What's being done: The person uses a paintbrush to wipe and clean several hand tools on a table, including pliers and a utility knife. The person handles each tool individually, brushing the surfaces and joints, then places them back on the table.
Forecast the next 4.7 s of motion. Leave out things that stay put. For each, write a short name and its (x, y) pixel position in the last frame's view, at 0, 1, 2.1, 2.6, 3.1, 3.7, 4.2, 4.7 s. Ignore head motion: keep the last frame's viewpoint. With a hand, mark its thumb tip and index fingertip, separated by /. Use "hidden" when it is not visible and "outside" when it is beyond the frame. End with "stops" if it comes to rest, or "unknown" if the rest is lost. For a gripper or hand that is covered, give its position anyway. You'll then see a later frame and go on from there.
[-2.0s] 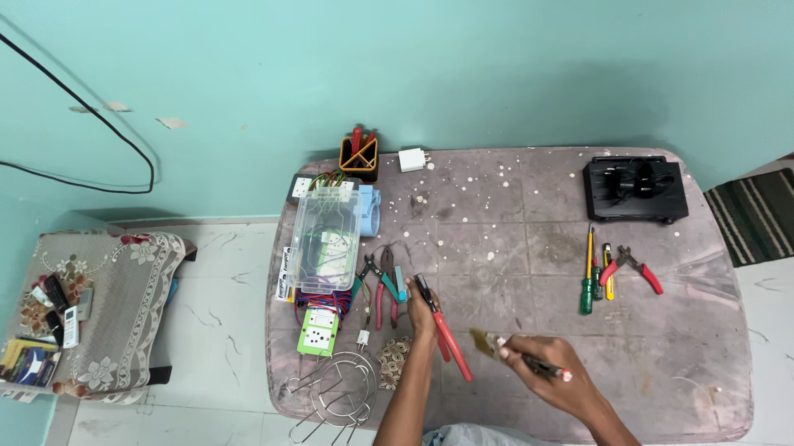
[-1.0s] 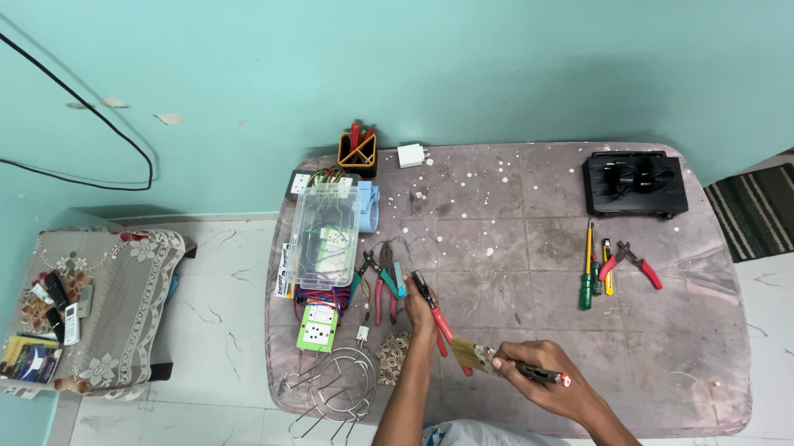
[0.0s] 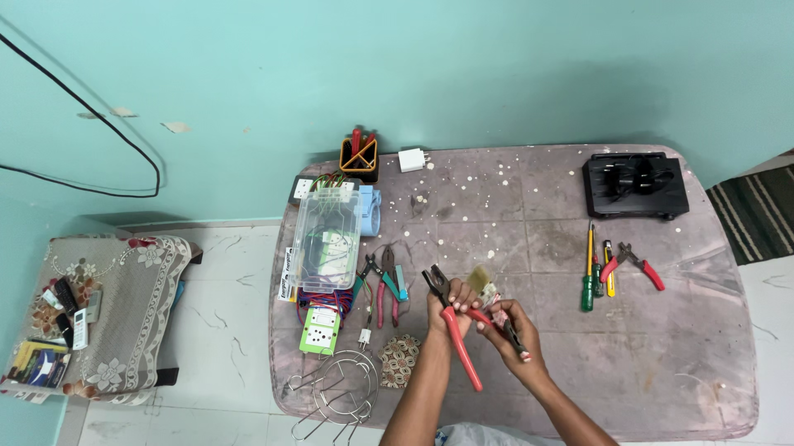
large red-handled combination pliers: (450, 312) (468, 304) (465, 297) (457, 292) (465, 294) (468, 296) (463, 295) (461, 294)
paintbrush: (500, 313) (522, 311) (510, 344) (523, 370) (525, 321) (529, 320) (529, 339) (533, 346)
left hand: (447, 280)/(448, 300) (445, 288)/(478, 293) (443, 278)/(474, 282) (434, 275)/(467, 277) (444, 277)/(475, 279) (449, 277)/(480, 281) (442, 276)/(475, 279) (440, 276)/(473, 279)
right hand: (480, 325)/(491, 311) (506, 320)/(514, 314) (509, 347)/(507, 341) (515, 376)/(518, 373) (526, 313)/(519, 318) (527, 310)/(523, 318) (529, 332)/(526, 339) (523, 338)/(528, 348)

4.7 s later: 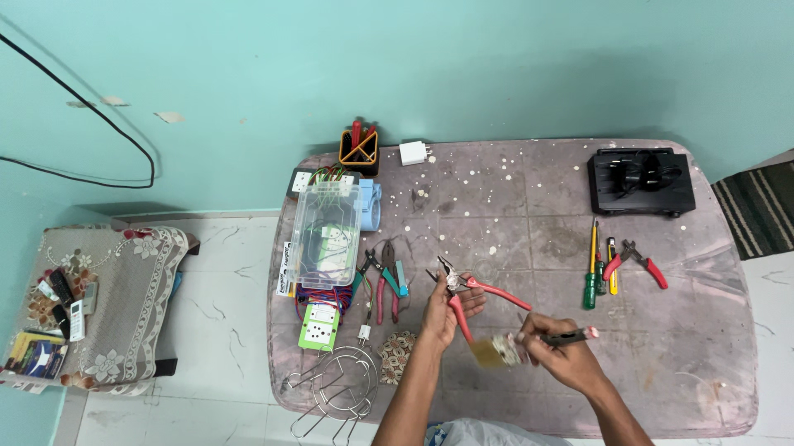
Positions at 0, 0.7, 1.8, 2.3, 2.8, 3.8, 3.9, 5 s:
large red-handled combination pliers: (459, 290) (468, 294) hidden (445, 293) (447, 293) (450, 294) (450, 294) (465, 315)
paintbrush: (531, 344) (524, 333) (485, 321) stops
right hand: (522, 336)/(526, 346) (520, 322)/(516, 331) (479, 353)/(485, 315) (480, 365)/(483, 321) (484, 367)/(483, 320) (490, 366)/(486, 323) (490, 366)/(485, 322) (499, 308)/(489, 307)

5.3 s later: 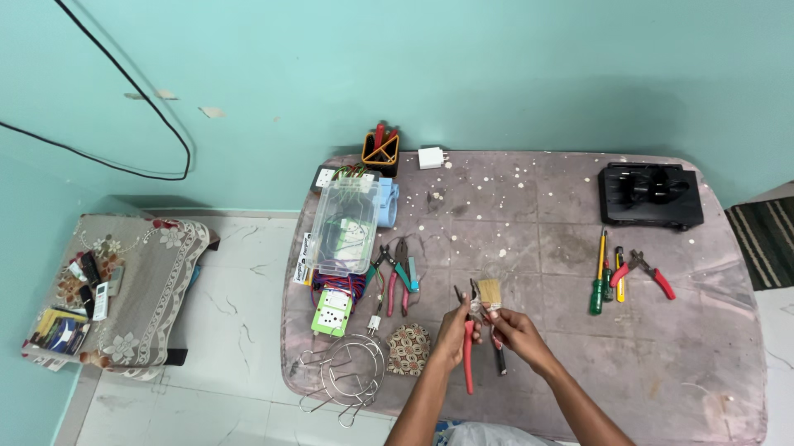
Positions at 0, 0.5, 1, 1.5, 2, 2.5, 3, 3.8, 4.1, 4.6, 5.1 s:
large red-handled combination pliers: (476, 320) (491, 307) (503, 307) (532, 319) (574, 301) (595, 282) (632, 285) stops
left hand: (465, 295)/(488, 309) (482, 307)/(492, 309) (494, 307)/(503, 305) (529, 320)/(531, 316) (577, 303)/(579, 298) (599, 281)/(604, 276) (632, 286)/(630, 282) stops
right hand: (493, 313)/(484, 323) (504, 307)/(495, 314) (506, 312)/(511, 301) (525, 333)/(545, 313) (568, 317)/(597, 294) (595, 292)/(618, 275) (635, 293)/(652, 284) (633, 295)/(657, 284) (635, 296)/(654, 286) (633, 296)/(652, 285) (634, 293)/(656, 280)

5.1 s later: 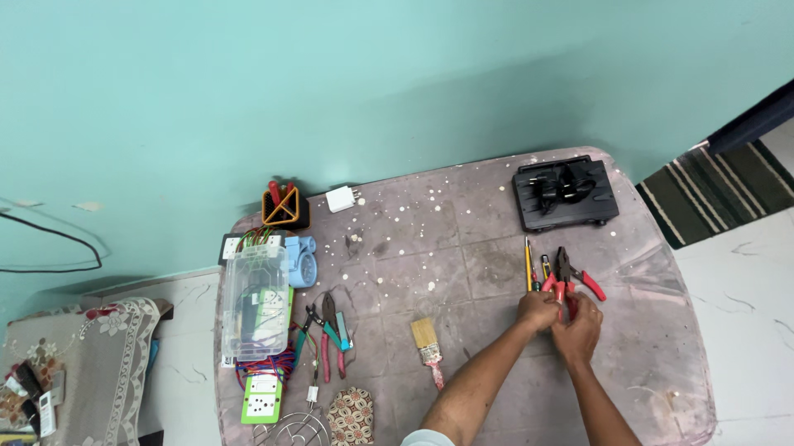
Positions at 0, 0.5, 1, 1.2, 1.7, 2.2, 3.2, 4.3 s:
paintbrush: (434, 363) (434, 363) (434, 363) (434, 363) (434, 363) (434, 363) (434, 363) (398, 352)
small teal and silver stapler: (342, 330) (342, 330) (342, 330) (342, 330) (354, 327) (360, 332) (360, 352) (365, 360)
left hand: (560, 300)/(557, 294) (509, 309)/(505, 300) (378, 344)/(380, 338) (338, 365)/(332, 354) (341, 358)/(340, 349) (343, 358)/(340, 351) (338, 358)/(348, 357) (344, 368)/(347, 362)
right hand: (554, 310)/(571, 292) (503, 320)/(505, 297) (391, 361)/(388, 346) (354, 354)/(356, 345) (333, 347)/(345, 339) (344, 348)/(346, 346) (358, 357)/(359, 351) (375, 356)/(377, 339)

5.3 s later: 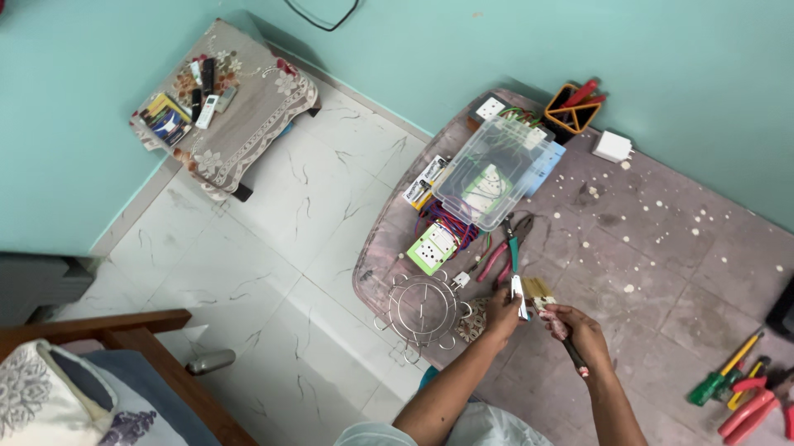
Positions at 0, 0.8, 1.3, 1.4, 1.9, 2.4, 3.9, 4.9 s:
paintbrush: (556, 325) (618, 351) (682, 381) (696, 391) (721, 402) (742, 411) (681, 390) (579, 327)
small teal and silver stapler: (519, 296) (565, 316) (594, 340) (600, 345) (606, 352) (613, 358) (596, 329) (532, 295)
left hand: (521, 294)/(522, 293) (567, 316)/(569, 317) (596, 337)/(596, 339) (602, 341)/(602, 343) (605, 338)/(610, 349) (610, 345)/(618, 356) (590, 324)/(597, 332) (526, 295)/(532, 298)
right hand: (563, 315)/(548, 308) (610, 350)/(609, 334) (666, 379)/(670, 367) (675, 385)/(683, 375) (698, 397)/(714, 398) (712, 386)/(725, 396) (660, 376)/(665, 377) (565, 320)/(570, 316)

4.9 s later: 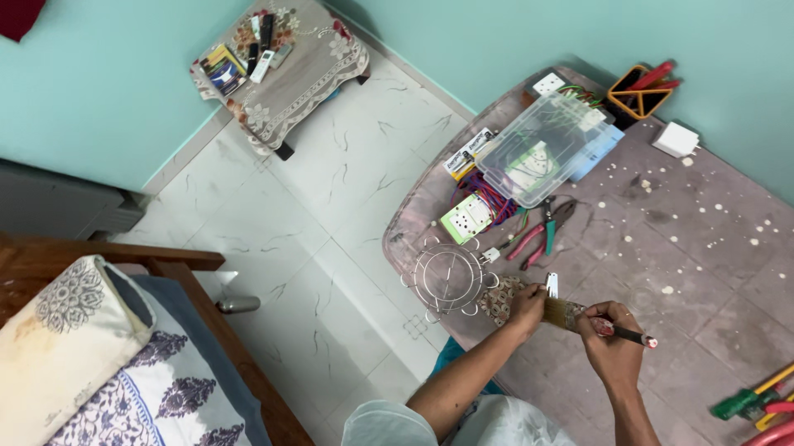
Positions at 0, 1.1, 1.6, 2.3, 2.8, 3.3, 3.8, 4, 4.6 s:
paintbrush: (597, 325) (593, 323) (594, 324) (597, 326) (618, 344) (669, 401) outside outside outside
small teal and silver stapler: (551, 289) (546, 291) (547, 292) (549, 292) (561, 302) (598, 337) (640, 375) (649, 383) (657, 384)
left hand: (545, 288)/(551, 292) (539, 290)/(547, 295) (541, 291)/(548, 294) (542, 290)/(550, 293) (555, 300)/(563, 304) (594, 331)/(598, 342) (639, 369)/(641, 381) (650, 375)/(653, 387) (656, 376)/(661, 387)
right hand: (583, 316)/(589, 313) (579, 314)/(585, 312) (580, 317)/(587, 314) (583, 316)/(589, 315) (607, 334)/(613, 332) (661, 389)/(667, 389) outside outside outside

